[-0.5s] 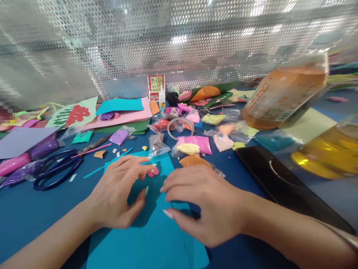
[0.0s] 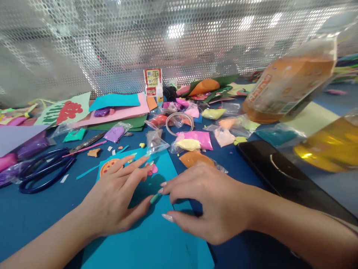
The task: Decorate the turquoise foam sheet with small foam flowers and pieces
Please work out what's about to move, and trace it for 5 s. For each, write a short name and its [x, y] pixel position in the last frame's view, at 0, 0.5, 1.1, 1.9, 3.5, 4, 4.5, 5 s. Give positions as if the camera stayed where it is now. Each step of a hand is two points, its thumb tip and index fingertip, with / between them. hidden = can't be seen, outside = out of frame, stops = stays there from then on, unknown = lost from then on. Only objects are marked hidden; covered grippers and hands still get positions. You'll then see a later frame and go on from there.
left hand: [148, 196]/[154, 174] [145, 194]/[154, 174] [146, 196]/[153, 178] [147, 196]/[155, 177] [133, 191]/[150, 180] unknown

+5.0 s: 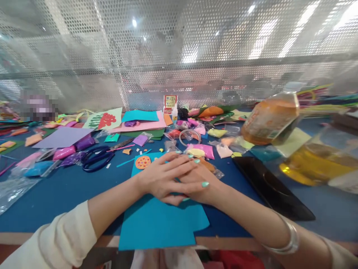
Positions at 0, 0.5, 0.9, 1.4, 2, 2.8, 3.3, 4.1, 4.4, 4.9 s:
turquoise sheet with clay decorations: [158, 208] [158, 208] [158, 208] [158, 208] [158, 208] [157, 199] [156, 190] [159, 184] [163, 188] [165, 195]
left hand: [186, 199]/[203, 187] [155, 152]/[159, 146] [144, 154]/[144, 152] [145, 155]/[145, 152] [146, 156]/[148, 150] [150, 147]/[155, 148] [151, 141]/[153, 137] [157, 151]/[154, 149] [157, 151]/[153, 152] [157, 152]/[147, 157]
right hand: [171, 180]/[163, 171] [188, 155]/[180, 154] [175, 162]/[166, 156] [178, 153]/[179, 143] [180, 154]/[176, 148] [180, 155]/[176, 143] [179, 153]/[179, 153] unknown

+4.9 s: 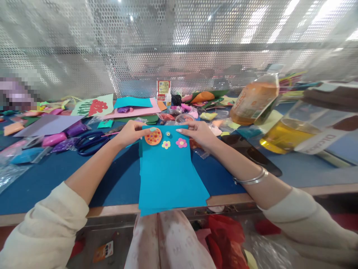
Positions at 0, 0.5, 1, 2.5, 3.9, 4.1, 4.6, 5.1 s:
turquoise sheet with clay decorations: [165, 167] [166, 170] [168, 179] stops
left hand: [155, 131]/[145, 137] [154, 133]/[143, 139] [151, 142]/[142, 140] [162, 135]/[161, 125] [157, 133]/[159, 128] [154, 131]/[157, 128] [160, 131]/[160, 125] [162, 137]/[162, 128]
right hand: [176, 131]/[175, 128] [179, 129]/[178, 130] [184, 129]/[181, 129] [183, 120]/[180, 124] [167, 135]/[167, 124] [169, 135]/[165, 127] [169, 132]/[175, 137] [173, 136]/[167, 132]

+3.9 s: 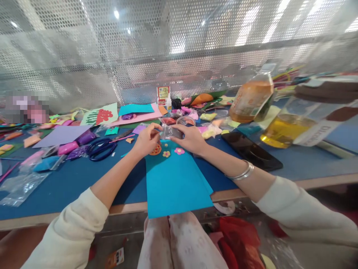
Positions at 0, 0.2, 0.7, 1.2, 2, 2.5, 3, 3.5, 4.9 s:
clear bag of gray clay: [171, 133] [171, 134] [173, 132] [172, 133] [176, 138] [177, 138] [177, 136] [177, 143] [185, 131]
small gray clay lump: hidden hidden hidden hidden hidden hidden hidden [163, 132] [131, 140]
left hand: [160, 136]/[161, 132] [158, 135]/[159, 131] [163, 134]/[162, 129] [165, 140]/[164, 131] [168, 143]/[171, 137] [166, 139]/[170, 140] [168, 134]/[169, 128] [158, 130]/[158, 130] unknown
right hand: [170, 138]/[169, 128] [171, 138]/[167, 130] [171, 135]/[177, 139] [175, 138]/[170, 134] [176, 144]/[170, 138] [169, 142]/[167, 141] [168, 145]/[167, 137] [172, 141]/[172, 145] [175, 136]/[174, 132]

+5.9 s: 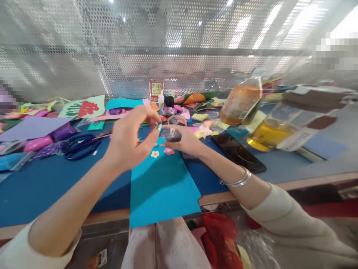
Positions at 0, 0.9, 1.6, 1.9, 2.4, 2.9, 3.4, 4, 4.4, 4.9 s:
clear bag of gray clay: [171, 134] [171, 146] [175, 127] [168, 135] [175, 125] [159, 128] stops
left hand: [154, 132]/[157, 127] [165, 145]/[164, 145] [144, 126]/[145, 121] [159, 138]/[158, 134] [140, 125]/[141, 124] [156, 142]/[163, 129] [162, 140]/[164, 138] [161, 139]/[160, 129] [160, 137]/[162, 140] [164, 142]/[170, 138]
right hand: [163, 146]/[160, 128] [164, 157]/[155, 138] [168, 130]/[169, 123] [161, 142]/[158, 126] [171, 129]/[168, 117] [160, 128]/[158, 135] [157, 142]/[151, 148] [157, 152]/[149, 142] [155, 148]/[151, 153] [154, 147]/[149, 151]

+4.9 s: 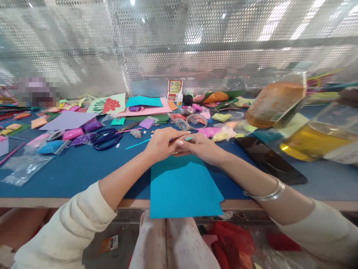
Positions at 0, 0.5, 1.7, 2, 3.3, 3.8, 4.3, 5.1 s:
left hand: [186, 139]/[191, 135] [174, 128]/[172, 126] [183, 138]/[185, 130] [181, 130]/[176, 141] [185, 141]/[189, 135] [181, 136]/[181, 129] [184, 144]/[181, 146] [188, 144]/[188, 136]
right hand: [177, 143]/[170, 147] [178, 132]/[172, 140] [175, 137]/[171, 142] [175, 138]/[174, 147] [177, 149]/[169, 150] [178, 152]/[169, 146] [180, 141]/[172, 149] [176, 154]/[174, 152]

